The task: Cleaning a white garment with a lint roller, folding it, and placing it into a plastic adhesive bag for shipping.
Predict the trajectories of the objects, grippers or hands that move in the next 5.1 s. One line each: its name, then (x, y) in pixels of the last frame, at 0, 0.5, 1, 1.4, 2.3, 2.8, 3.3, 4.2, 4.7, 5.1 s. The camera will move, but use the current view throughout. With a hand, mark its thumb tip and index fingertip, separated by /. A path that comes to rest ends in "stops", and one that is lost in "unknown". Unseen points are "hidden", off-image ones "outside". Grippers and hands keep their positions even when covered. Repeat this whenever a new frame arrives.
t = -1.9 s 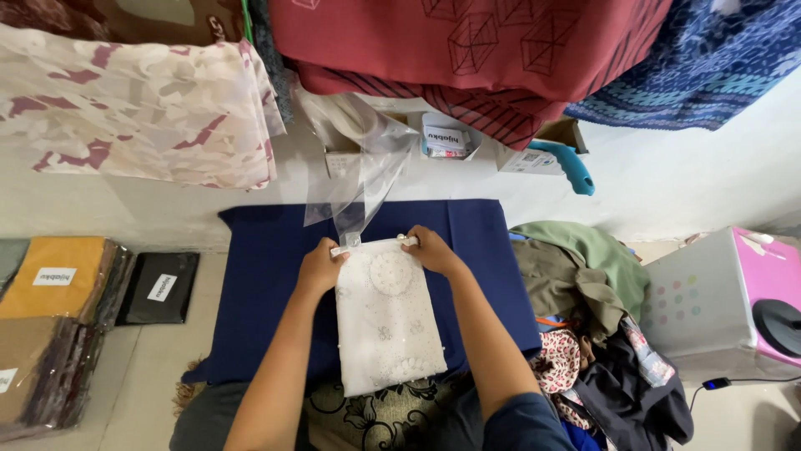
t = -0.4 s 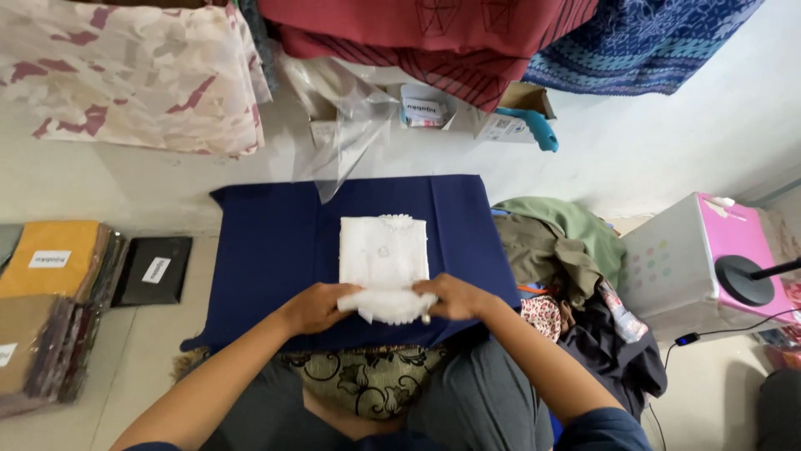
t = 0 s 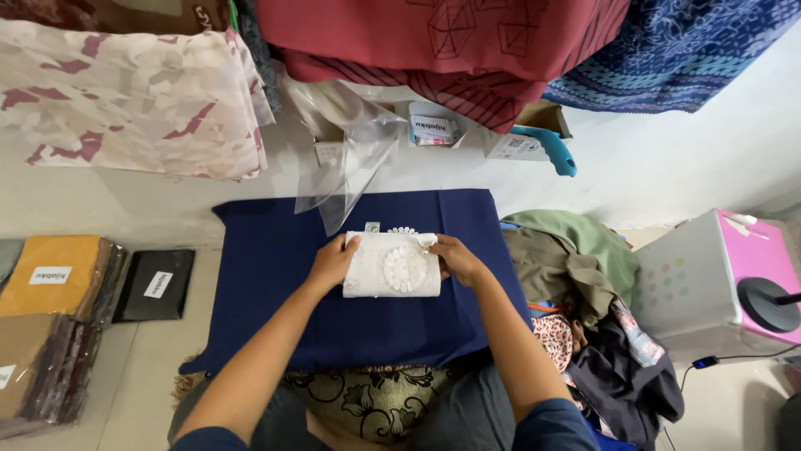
white lace garment: (392, 264) (392, 263) (383, 269) (380, 268) (379, 269) (381, 270) (385, 270) (387, 263) (389, 231) (391, 287)
left hand: (360, 240)/(354, 243) (351, 238)/(348, 245) (352, 244)/(342, 247) (353, 244)/(341, 247) (377, 254)/(375, 231) (377, 261)/(369, 241) (376, 257)/(377, 244) (369, 231)/(353, 235) (377, 250)/(368, 224) (368, 317)/(367, 305)
right hand: (430, 247)/(425, 243) (428, 233)/(427, 245) (390, 243)/(393, 224) (391, 245)/(393, 228) (390, 248)/(390, 239) (393, 252)/(394, 239) (398, 250)/(398, 243) (399, 229)/(407, 234) (416, 237)/(427, 229) (412, 312)/(416, 300)

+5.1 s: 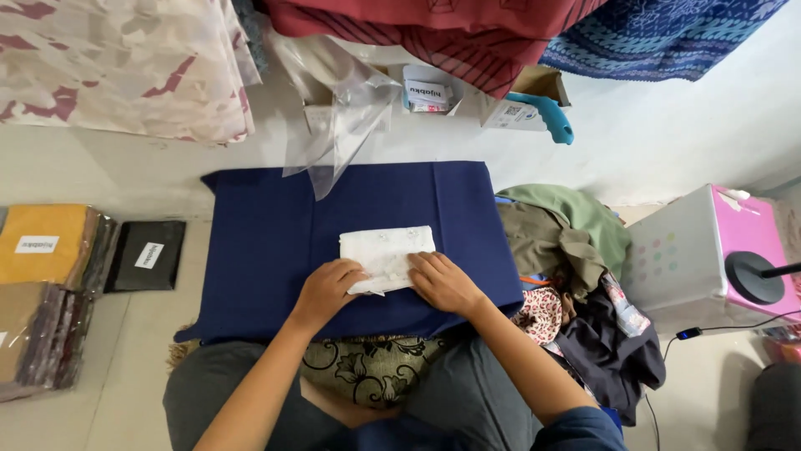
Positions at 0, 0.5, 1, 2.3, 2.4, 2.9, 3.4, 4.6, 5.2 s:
white lace garment: (387, 257) (385, 244) (375, 244) (421, 268) (437, 261) (434, 258) (434, 256) (441, 251) (396, 230)
clear plastic adhesive bag: (334, 138) (334, 138) (334, 138) (334, 138) (334, 138) (365, 108) (327, 284) (313, 262) (321, 272)
left hand: (364, 288)/(362, 276) (367, 234)/(350, 240) (364, 234)/(350, 240) (396, 239)/(382, 226) (377, 214)/(347, 213) (353, 42)/(342, 59) (352, 345)/(348, 348) (352, 295)/(361, 265) (333, 301)/(348, 275)
right hand: (407, 281)/(411, 270) (406, 229)/(411, 230) (370, 222)/(380, 208) (428, 262)/(425, 238) (441, 252)/(437, 227) (438, 248)/(433, 228) (441, 247)/(441, 226) (448, 240)/(448, 223) (398, 209)/(401, 195)

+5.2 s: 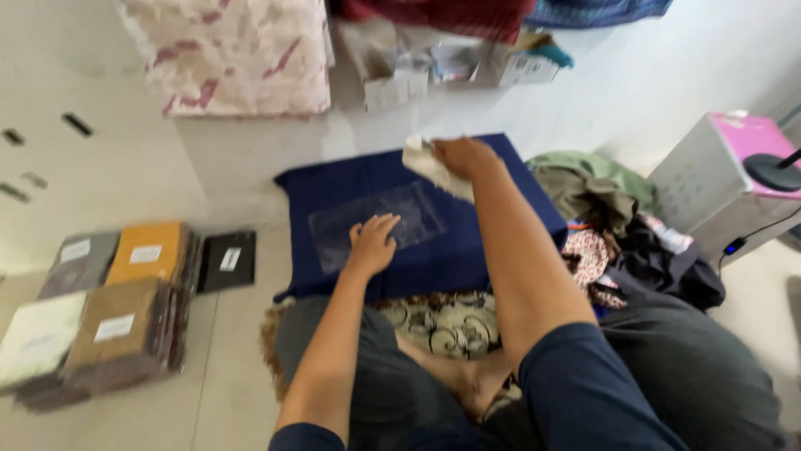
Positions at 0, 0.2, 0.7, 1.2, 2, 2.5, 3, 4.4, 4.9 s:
white lace garment: (436, 170) (435, 177) (459, 191) (453, 192) (449, 200) (447, 210) stops
clear plastic adhesive bag: (374, 225) (376, 229) (366, 217) (363, 223) (368, 208) (373, 200) (375, 203) (377, 202) (379, 190)
left hand: (389, 241)/(399, 219) (381, 239)/(384, 217) (395, 215)/(393, 211) (407, 210)/(405, 211) (404, 189)/(404, 191) (417, 189)/(418, 189) (415, 188)/(414, 187) (424, 192)/(424, 190) (431, 197)/(429, 185)
right hand: (436, 148)/(435, 144) (435, 158)/(433, 150) (462, 177)/(455, 170) (456, 181)/(446, 170) (448, 189)/(436, 183) (441, 197)/(430, 194) (441, 200)/(439, 187) (436, 207)/(426, 203) (435, 197)/(425, 193)

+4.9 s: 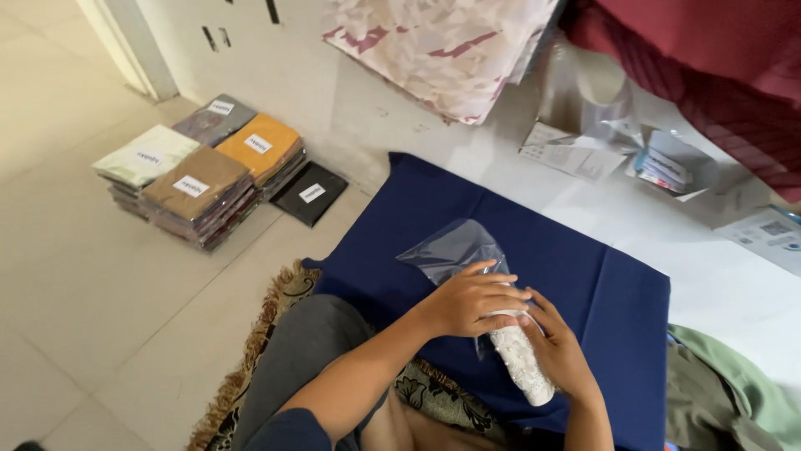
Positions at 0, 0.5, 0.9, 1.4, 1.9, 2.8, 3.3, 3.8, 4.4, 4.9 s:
white lace garment: (518, 351) (524, 324) (521, 324) (523, 326) (525, 333) (526, 339) (521, 333) (512, 327) (523, 311) (508, 298)
clear plastic adhesive bag: (466, 266) (491, 254) (480, 264) (482, 259) (485, 262) (474, 253) (469, 257) (480, 256) (493, 260) (492, 256)
left hand: (515, 326)/(523, 308) (487, 275)/(455, 264) (517, 297)/(482, 269) (492, 268)/(487, 260) (497, 276)/(490, 265) (463, 252)/(473, 246) (482, 273)/(472, 245) (495, 288)/(475, 259) (506, 291)/(483, 266) (502, 296)/(492, 271)
right hand: (522, 319)/(516, 303) (540, 308)/(536, 295) (535, 309)/(532, 297) (535, 309)/(535, 292) (534, 321)/(535, 303) (537, 327)/(529, 308) (534, 316)/(522, 308) (530, 309)/(517, 304) (533, 309)/(538, 292) (516, 305)/(519, 291)

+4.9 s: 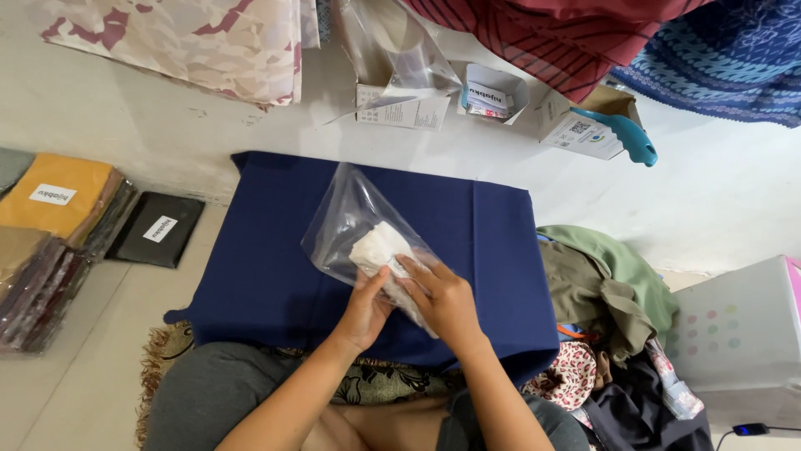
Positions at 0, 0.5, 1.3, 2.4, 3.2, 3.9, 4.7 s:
white lace garment: (392, 269) (387, 264) (379, 258) (376, 257) (373, 252) (366, 253) (374, 237)
clear plastic adhesive bag: (363, 236) (361, 246) (357, 251) (362, 252) (359, 247) (354, 249) (364, 235)
left hand: (387, 268)/(374, 246) (390, 275)/(387, 253) (381, 266)/(403, 263) (358, 256)/(380, 254) (359, 255)/(389, 255) (357, 258)/(378, 252) (350, 240)/(389, 234)
right hand: (397, 277)/(396, 262) (399, 297)/(390, 267) (397, 286)/(392, 274) (405, 316)/(413, 304) (406, 304)/(411, 291) (395, 312)/(404, 295) (411, 262)/(406, 252)

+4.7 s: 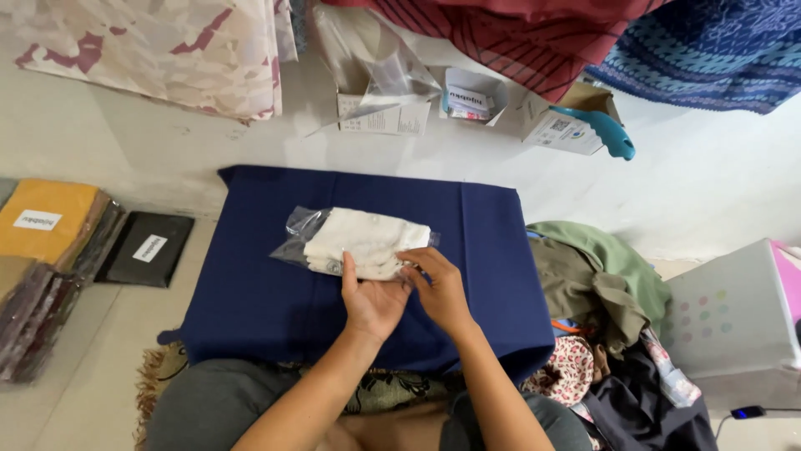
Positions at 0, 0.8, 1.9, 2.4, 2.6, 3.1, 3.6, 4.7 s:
white lace garment: (365, 244) (373, 257) (377, 275) (346, 262) (338, 261) (349, 269) (350, 268) (344, 263)
clear plastic adhesive bag: (355, 243) (361, 254) (366, 274) (356, 268) (352, 269) (357, 272) (356, 270) (356, 264)
left hand: (342, 249)/(381, 240) (355, 273)/(420, 285) (409, 286)/(407, 255) (410, 283)/(407, 252) (410, 284)/(411, 251) (345, 257)/(343, 230) (343, 260)/(332, 232) (376, 275)/(370, 244)
right hand: (403, 268)/(397, 258) (413, 281)/(403, 265) (420, 317)/(417, 294) (402, 301)/(402, 296) (394, 301)/(396, 296) (390, 313)/(384, 295) (389, 297)/(391, 268) (397, 303)/(396, 299)

